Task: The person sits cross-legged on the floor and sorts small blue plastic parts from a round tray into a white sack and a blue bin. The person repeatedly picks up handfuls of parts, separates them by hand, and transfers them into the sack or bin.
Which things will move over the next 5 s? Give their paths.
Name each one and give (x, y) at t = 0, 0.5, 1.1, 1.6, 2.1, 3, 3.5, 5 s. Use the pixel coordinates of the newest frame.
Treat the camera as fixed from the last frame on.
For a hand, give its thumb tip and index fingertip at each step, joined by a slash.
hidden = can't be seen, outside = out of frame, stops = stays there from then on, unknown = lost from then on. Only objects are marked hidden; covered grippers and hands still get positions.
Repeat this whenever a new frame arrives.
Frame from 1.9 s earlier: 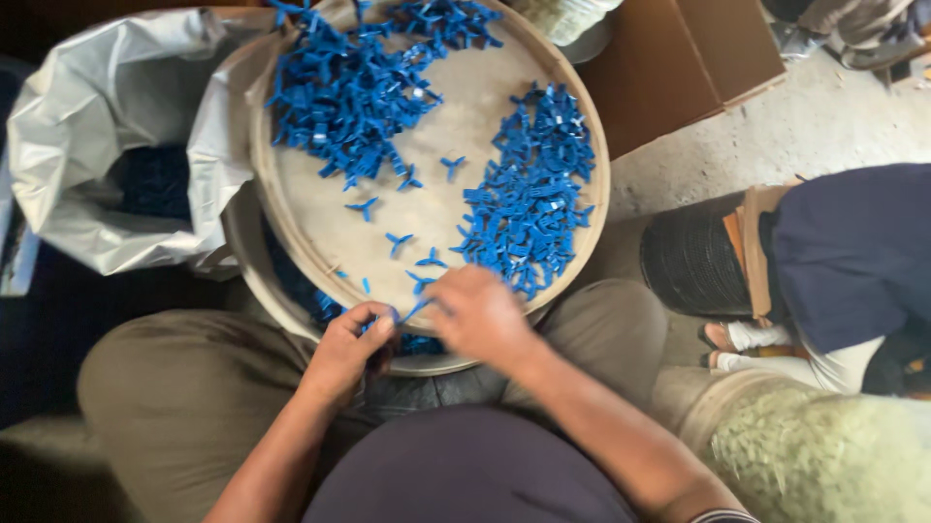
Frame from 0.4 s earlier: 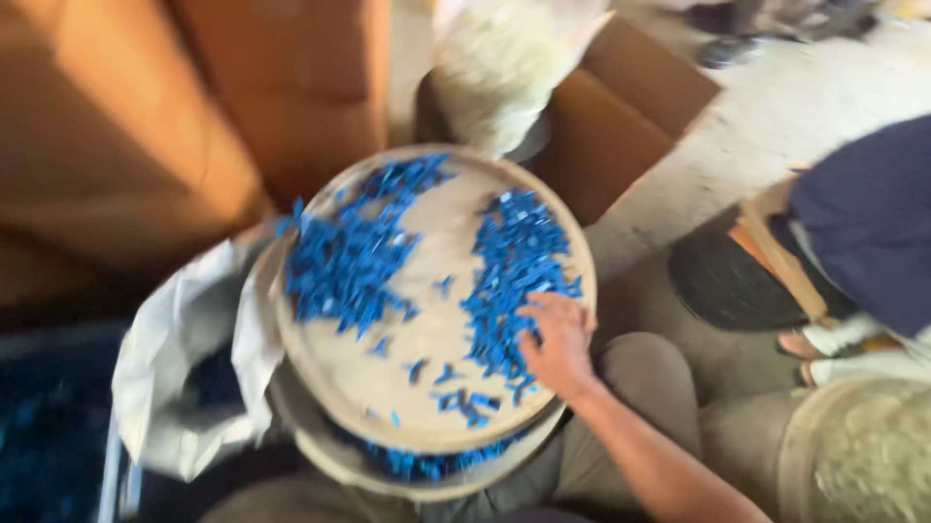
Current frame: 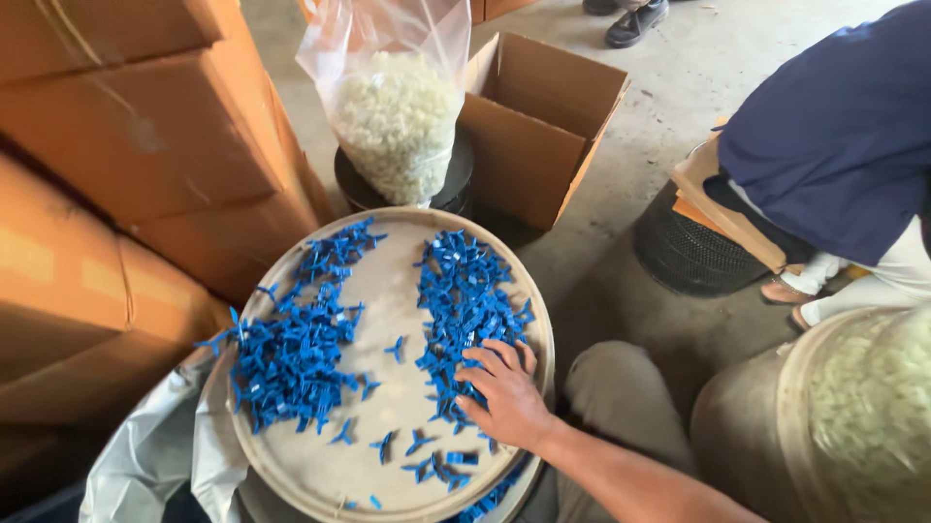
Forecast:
pile of blue plastic clips: (468, 320) (448, 331) (463, 315) (457, 303) (470, 297) (460, 304) (452, 313) (452, 313)
left hand: (354, 387)/(305, 352) (415, 465)/(350, 403) (472, 418)/(403, 374) (446, 354)/(420, 333) (393, 351)/(374, 316) (361, 464)/(351, 446) (373, 455)/(369, 448) (363, 510)/(375, 512)
right hand: (459, 403)/(459, 380) (450, 396)/(467, 336) (477, 338)/(498, 302) (460, 353)/(474, 313) (458, 365)/(466, 328) (452, 381)/(451, 357) (434, 440)/(426, 421) outside/(340, 510)

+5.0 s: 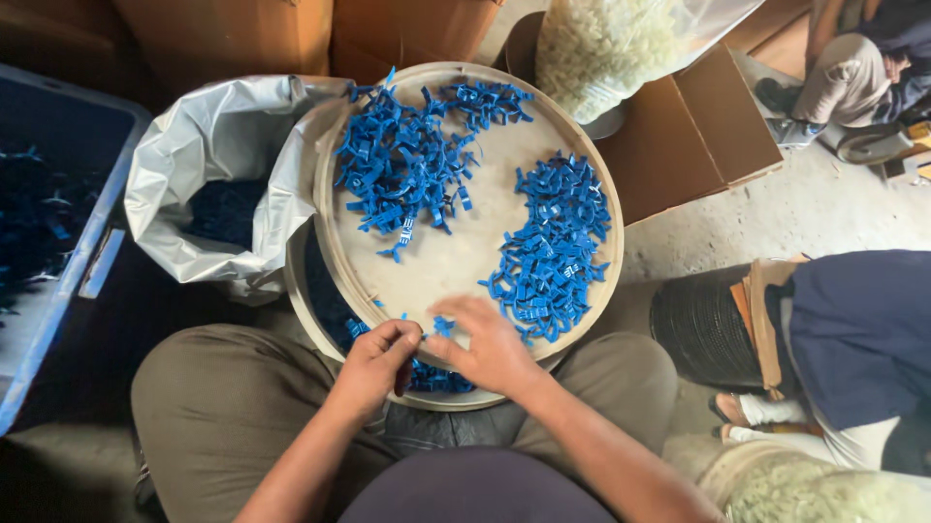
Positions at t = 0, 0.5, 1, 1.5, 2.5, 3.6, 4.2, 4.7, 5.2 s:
bunch of blue plastic parts: hidden hidden (413, 185) (446, 269) stops
handful of blue plastic parts: (403, 353) (383, 359) (369, 357) (402, 367) hidden hidden (409, 364) (385, 369) (415, 390)
left hand: (411, 338)/(416, 347) (388, 329)/(395, 323) (369, 336)/(374, 335) (404, 345)/(408, 343) (450, 308)/(442, 319) (429, 340)/(427, 344) (419, 346)/(421, 358) (387, 340)/(393, 353) (424, 362)/(419, 365)
right hand: (431, 345)/(433, 319) (498, 311)/(502, 299) (413, 230)/(408, 162) (456, 325)/(451, 282) (469, 314)/(464, 308) (478, 323)/(466, 314) (470, 327)/(460, 335) (512, 317)/(519, 303) (486, 309)/(482, 292)

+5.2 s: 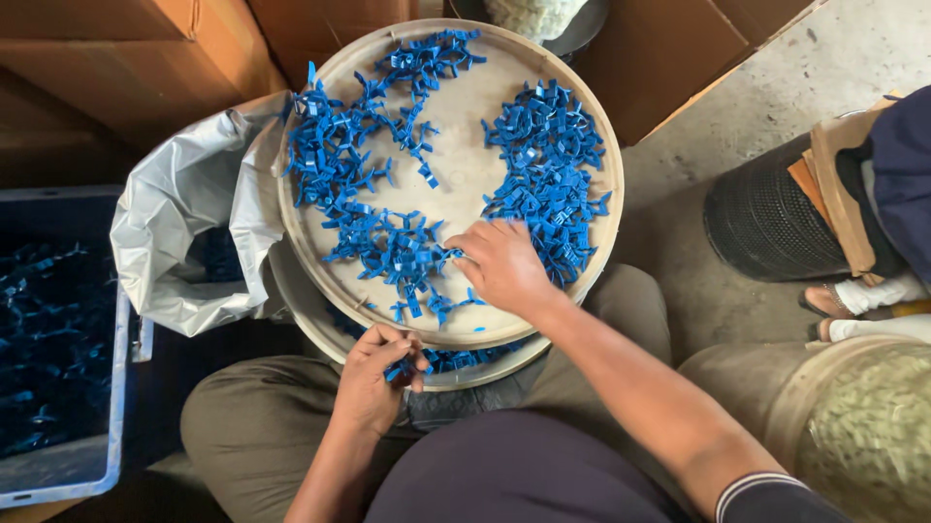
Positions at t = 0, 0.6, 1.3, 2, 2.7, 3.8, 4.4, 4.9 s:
handful of blue plastic parts: (400, 368) hidden hidden (400, 348) hidden hidden hidden hidden
left hand: (402, 338)/(400, 341) (431, 288)/(427, 310) (450, 343)/(441, 337) (401, 320)/(404, 314) (441, 317)/(431, 322) unknown
right hand: (462, 267)/(453, 250) (441, 307)/(435, 271) (436, 334)/(430, 315) (430, 276)/(436, 271) (475, 315)/(486, 310) unknown

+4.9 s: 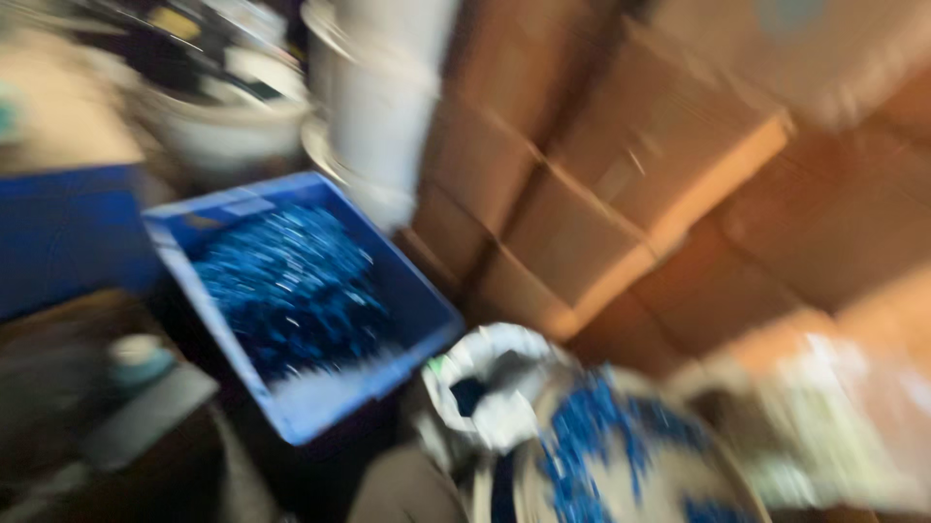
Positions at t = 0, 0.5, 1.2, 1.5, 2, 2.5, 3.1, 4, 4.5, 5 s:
handful of blue plastic parts: hidden (509, 520) outside outside outside outside outside outside outside outside
left hand: (526, 462)/(521, 483) (525, 496)/(524, 498) outside (584, 522)/outside outside outside (561, 505)/(559, 508) outside (560, 513)/outside outside
right hand: (597, 423)/(609, 410) (575, 500)/(587, 499) outside/(600, 520) outside outside outside outside/(579, 522) outside outside (605, 514)/(609, 479)

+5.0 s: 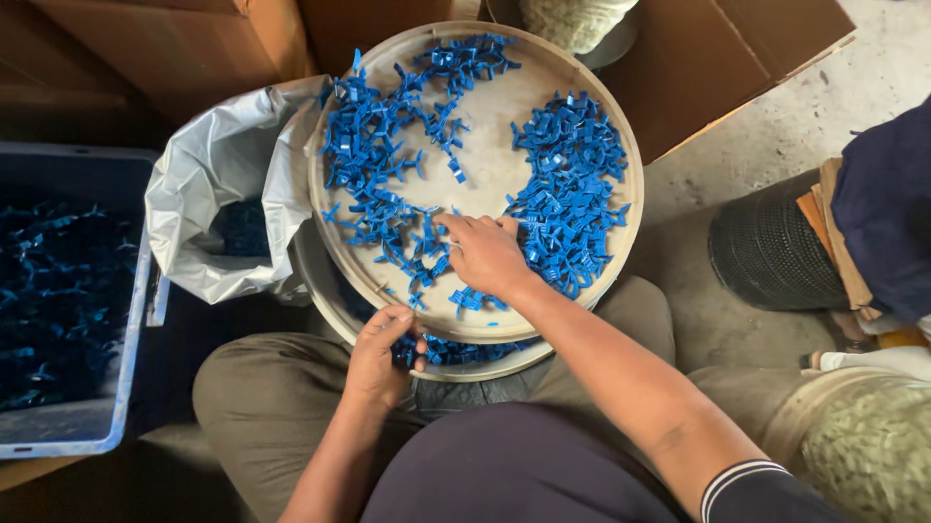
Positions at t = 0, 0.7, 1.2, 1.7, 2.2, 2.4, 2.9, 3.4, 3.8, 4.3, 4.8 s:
handful of blue plastic parts: (406, 347) (411, 344) (403, 342) (396, 343) (375, 342) (377, 341) (381, 346) (391, 345) (393, 348) (399, 328) (404, 355)
left hand: (406, 314)/(408, 315) (411, 315)/(412, 315) (399, 310)/(405, 311) (377, 312)/(399, 315) (355, 308)/(374, 312) (352, 303)/(381, 310) (378, 309)/(386, 317) (380, 309)/(393, 317) (385, 310)/(401, 315) (422, 330)/(421, 331) (411, 320)/(418, 328)
right hand: (456, 252)/(438, 221) (445, 253)/(448, 247) (449, 269)/(442, 253) (421, 316)/(408, 296) (406, 309)/(404, 304) (399, 337)/(389, 323) (423, 238)/(426, 228) (429, 237)/(441, 226) (417, 276)/(434, 275) (418, 322)/(421, 317) (457, 261)/(465, 266)

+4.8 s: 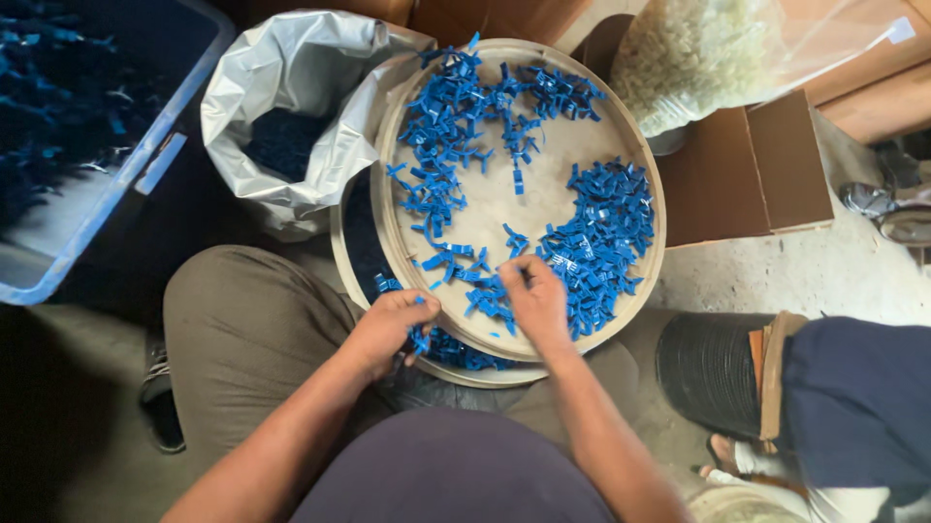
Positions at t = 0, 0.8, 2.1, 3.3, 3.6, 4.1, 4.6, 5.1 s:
bunch of blue plastic parts: (432, 200) (432, 200) (446, 205) (516, 247) (516, 247) (516, 247) (516, 247) hidden
handful of blue plastic parts: (417, 340) (413, 334) hidden hidden hidden hidden (464, 292) (445, 297)
left hand: (437, 309)/(439, 320) (432, 305)/(435, 298) (420, 300)/(418, 294) (481, 271)/(475, 271) (465, 261)/(470, 265) (492, 294)/(479, 295) (470, 290)/(467, 275) (446, 277)/(450, 280)
right hand: (500, 270)/(503, 278) (449, 320)/(446, 306) (465, 258)/(463, 219) (492, 292)/(498, 281) (502, 286)/(502, 286) (494, 309)/(496, 297) (506, 294)/(507, 285) (516, 249)/(509, 230)

